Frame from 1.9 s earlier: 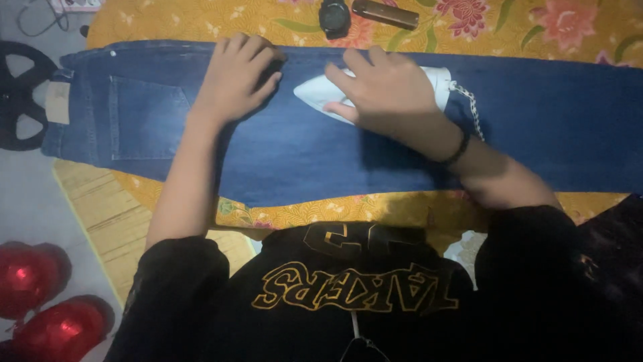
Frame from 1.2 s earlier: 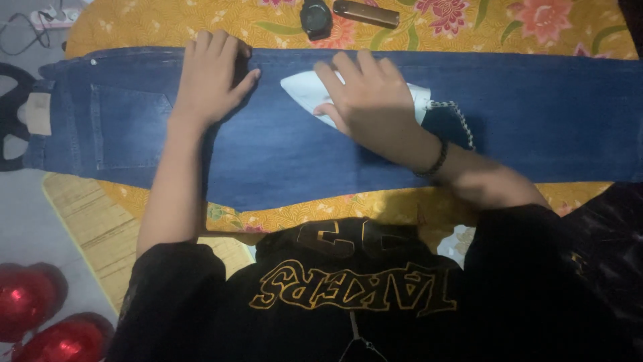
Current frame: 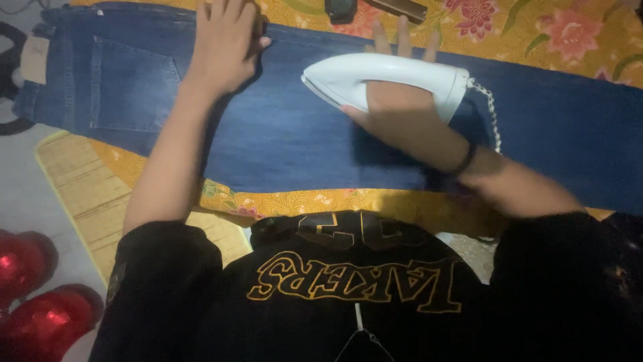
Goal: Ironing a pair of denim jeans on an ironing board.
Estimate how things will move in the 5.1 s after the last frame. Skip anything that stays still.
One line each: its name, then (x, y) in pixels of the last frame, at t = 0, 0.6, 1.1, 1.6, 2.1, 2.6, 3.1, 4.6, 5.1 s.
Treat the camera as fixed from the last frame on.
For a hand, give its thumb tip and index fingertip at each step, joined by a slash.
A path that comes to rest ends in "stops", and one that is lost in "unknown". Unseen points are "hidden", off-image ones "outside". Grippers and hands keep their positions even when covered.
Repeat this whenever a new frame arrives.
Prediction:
pale mint clothes iron: (388, 82) (360, 109) (374, 87) (541, 134) (509, 160) (587, 149) (519, 149) (526, 98) (557, 88)
left hand: (265, 43)/(253, 30) (261, 46)/(252, 30) (279, 53)/(272, 20) (391, 104)/(426, 74) (462, 99)/(498, 52) (456, 124)/(494, 90) (460, 132)/(500, 77) (463, 62)/(473, 53) (454, 81)/(479, 46)
right hand: (346, 109)/(368, 51) (320, 144)/(330, 80) (330, 116)/(354, 69) (479, 122)/(504, 119) (464, 143)/(506, 127) (538, 120)/(562, 135) (471, 140)/(516, 120) (458, 115)/(495, 73) (493, 97)/(540, 73)

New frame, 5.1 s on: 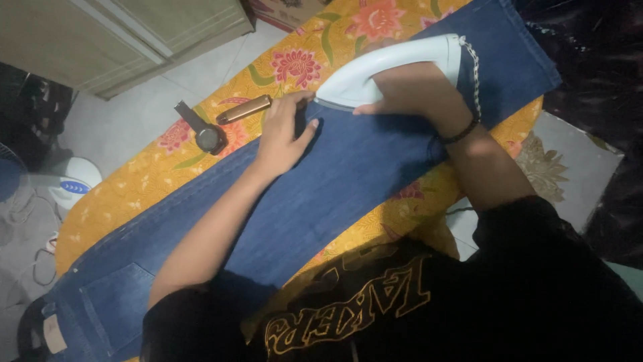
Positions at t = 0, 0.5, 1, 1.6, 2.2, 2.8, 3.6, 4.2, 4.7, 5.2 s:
pale mint clothes iron: (392, 70) (391, 78) (386, 84) (413, 61) (399, 140) (402, 89) (365, 103) (362, 114) (375, 107) (436, 99)
left hand: (316, 124)/(308, 94) (302, 129)/(297, 85) (313, 132)/(308, 90) (317, 133)/(321, 102) (327, 140)/(322, 94) (316, 133)/(309, 98) (299, 128)/(300, 103) (300, 127)/(300, 100) (304, 130)/(292, 94) (312, 143)/(326, 118)
right hand: (355, 110)/(372, 70) (357, 116)/(357, 68) (353, 125)/(350, 81) (376, 100)/(391, 63) (359, 163)/(376, 121) (371, 133)/(377, 90) (326, 136)/(333, 89) (328, 147)/(336, 96) (337, 140)/(360, 102) (378, 126)/(405, 102)

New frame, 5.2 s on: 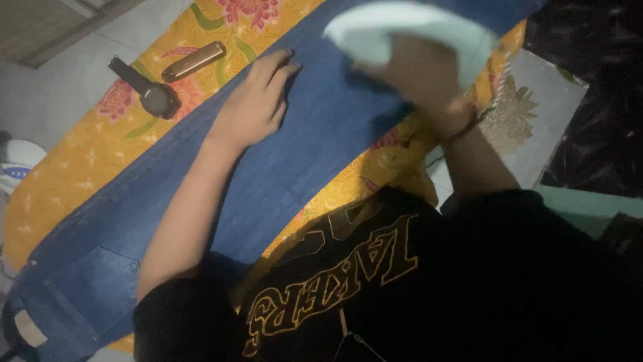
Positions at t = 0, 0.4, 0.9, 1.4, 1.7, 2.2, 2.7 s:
pale mint clothes iron: (410, 36) (409, 65) (455, 45) (472, 30) (433, 72) (488, 18) (408, 62)
left hand: (282, 97)/(294, 66) (283, 89)/(287, 55) (327, 69)/(332, 44) (348, 79)/(336, 25) (345, 85)/(336, 34) (358, 95)/(366, 44) (365, 89)/(378, 58)
right hand: (351, 72)/(378, 44) (357, 92)/(371, 66) (400, 78)/(412, 64) (420, 48)/(444, 41) (389, 85)/(416, 44) (441, 11)/(451, 3) (366, 70)/(388, 46)

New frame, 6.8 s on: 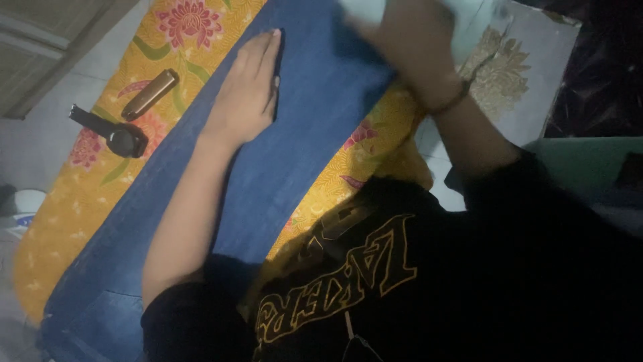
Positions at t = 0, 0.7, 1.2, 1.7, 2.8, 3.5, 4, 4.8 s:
pale mint clothes iron: hidden hidden (417, 19) hidden (166, 162) (165, 157) (155, 163) (156, 163)
left hand: (275, 81)/(276, 30) (277, 83)/(275, 29) (298, 105)/(287, 42) (294, 100)/(262, 31) (96, 201)/(90, 188) (110, 176)/(99, 158) (113, 173)/(105, 158) (127, 169)/(118, 156)

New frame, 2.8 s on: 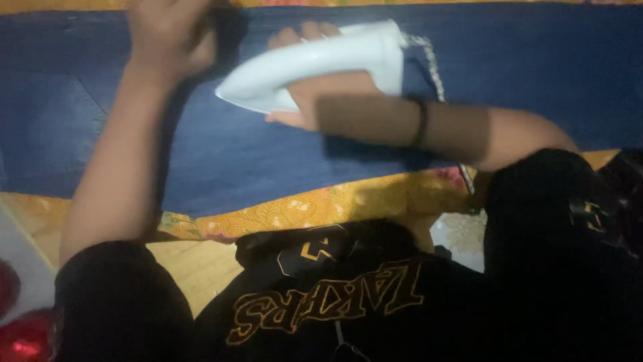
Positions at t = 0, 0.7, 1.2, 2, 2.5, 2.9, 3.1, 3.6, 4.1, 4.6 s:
pale mint clothes iron: (316, 68) (326, 64) (320, 63) (319, 63) (320, 82) (315, 75) (323, 41) (315, 93) (321, 93) (323, 53)
left hand: (200, 32)/(218, 17) (240, 24)/outside (247, 25)/(251, 3) (250, 31)/(247, 9) (249, 32)/(243, 18) (250, 28)/(240, 25) (247, 33)/(245, 17) (242, 36)/(244, 11) (241, 39)/(246, 10) (244, 38)/(249, 8)
right hand: (270, 123)/(278, 52) (281, 105)/(288, 42) (271, 111)/(277, 46) (276, 109)/(278, 46) (277, 120)/(288, 59) (268, 124)/(274, 60) (278, 89)/(284, 28) (276, 142)/(279, 80) (280, 135)/(285, 74) (280, 99)/(287, 39)

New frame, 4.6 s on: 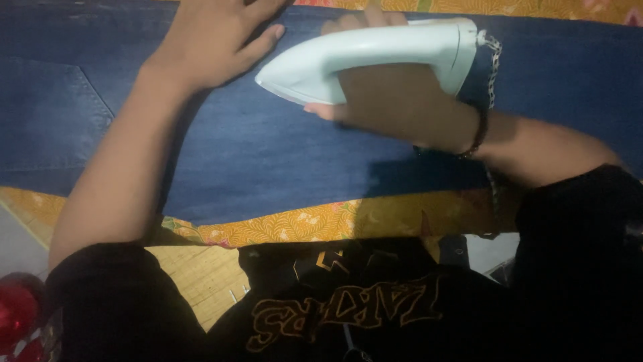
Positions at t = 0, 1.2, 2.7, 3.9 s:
pale mint clothes iron: (370, 60) (360, 97) (360, 119) (378, 59)
left hand: (277, 34)/(283, 0) (275, 41)/(275, 25) (272, 37)/(265, 20) (270, 41)/(259, 25)
right hand: (315, 106)/(333, 43) (315, 141)/(324, 79) (313, 170)/(313, 102) (320, 107)/(343, 38)

